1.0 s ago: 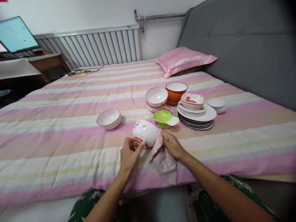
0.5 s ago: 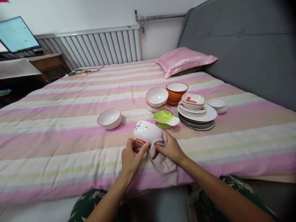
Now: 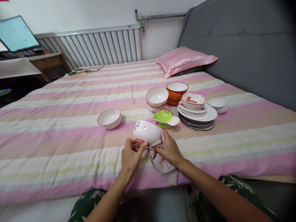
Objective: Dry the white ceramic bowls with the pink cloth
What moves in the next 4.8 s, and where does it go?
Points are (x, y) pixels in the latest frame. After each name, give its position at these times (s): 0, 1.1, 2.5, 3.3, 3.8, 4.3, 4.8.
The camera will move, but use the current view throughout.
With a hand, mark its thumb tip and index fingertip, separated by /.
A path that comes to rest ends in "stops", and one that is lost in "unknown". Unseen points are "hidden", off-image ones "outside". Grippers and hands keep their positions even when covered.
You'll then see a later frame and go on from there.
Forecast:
left hand: (146, 143)/(138, 145) (141, 145)/(140, 137) (144, 145)/(138, 135) (144, 144)/(134, 134) stops
right hand: (153, 147)/(157, 129) (155, 145)/(158, 127) (157, 139)/(156, 131) (159, 137)/(156, 128) (160, 140)/(154, 132) (159, 142)/(155, 139) (153, 140)/(154, 139)

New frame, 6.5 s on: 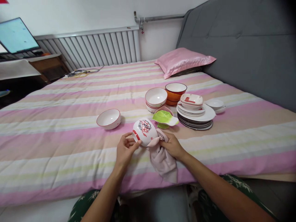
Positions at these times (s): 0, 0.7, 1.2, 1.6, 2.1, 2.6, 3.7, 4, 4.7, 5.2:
left hand: (141, 141)/(133, 133) (144, 144)/(134, 135) (149, 149)/(141, 142) (147, 148)/(141, 142) (145, 147)/(139, 135) (144, 146)/(140, 136) (143, 145)/(135, 135) (143, 145)/(137, 136) (143, 146)/(137, 136) (143, 145)/(134, 134)
right hand: (157, 140)/(154, 138) (156, 144)/(155, 141) (154, 143)/(158, 127) (154, 144)/(159, 127) (154, 146)/(158, 128) (156, 139)/(157, 129) (156, 139)/(155, 130) (156, 142)/(154, 131) (156, 140)/(154, 135) (157, 138)/(153, 130)

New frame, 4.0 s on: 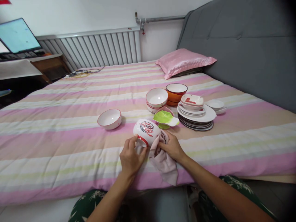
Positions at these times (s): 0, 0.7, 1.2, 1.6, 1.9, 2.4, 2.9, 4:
right hand: (157, 142)/(155, 131) (157, 140)/(155, 135) (157, 138)/(154, 130) (157, 144)/(154, 132) (157, 145)/(155, 130) (153, 147)/(154, 137) (158, 143)/(155, 134) (158, 139)/(156, 140)

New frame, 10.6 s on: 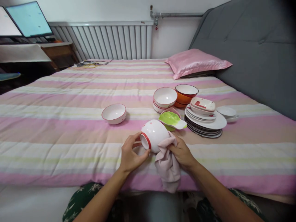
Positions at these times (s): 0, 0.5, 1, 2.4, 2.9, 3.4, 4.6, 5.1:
white ceramic bowl with red base and cartoon print: (154, 136) (151, 133) (151, 133) (155, 137) (155, 137) (155, 141) (154, 143) (154, 144)
left hand: (148, 150)/(143, 133) (146, 144)/(139, 131) (146, 144)/(139, 131) (154, 152)/(144, 143) (152, 153)/(145, 146) (146, 147)/(139, 129) (152, 151)/(142, 132) (154, 153)/(142, 134)
right hand: (164, 143)/(160, 134) (162, 147)/(157, 139) (161, 147)/(157, 141) (159, 150)/(167, 130) (162, 147)/(165, 135) (165, 143)/(166, 144) (163, 145)/(165, 131) (156, 152)/(164, 132)

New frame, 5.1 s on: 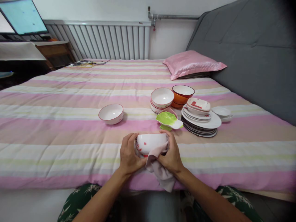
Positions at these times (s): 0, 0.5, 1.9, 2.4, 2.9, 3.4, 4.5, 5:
white ceramic bowl with red base and cartoon print: (151, 144) (152, 144) (150, 143) (149, 142) (147, 142) (147, 142) (144, 139) (142, 138)
pink cloth: (161, 169) (164, 168) (164, 163) (163, 162) (162, 161) (162, 157) (155, 160) (155, 159)
left hand: (151, 153)/(139, 135) (149, 152)/(140, 134) (151, 152)/(143, 131) (149, 150)/(139, 130) (148, 150)/(139, 130) (148, 150)/(139, 131) (143, 146)/(135, 129) (143, 147)/(130, 126)
right hand: (153, 152)/(161, 132) (160, 141)/(162, 134) (165, 134)/(158, 135) (162, 133)/(156, 136) (162, 131)/(171, 129) (164, 133)/(163, 133) (146, 146)/(152, 124) (147, 144)/(154, 123)

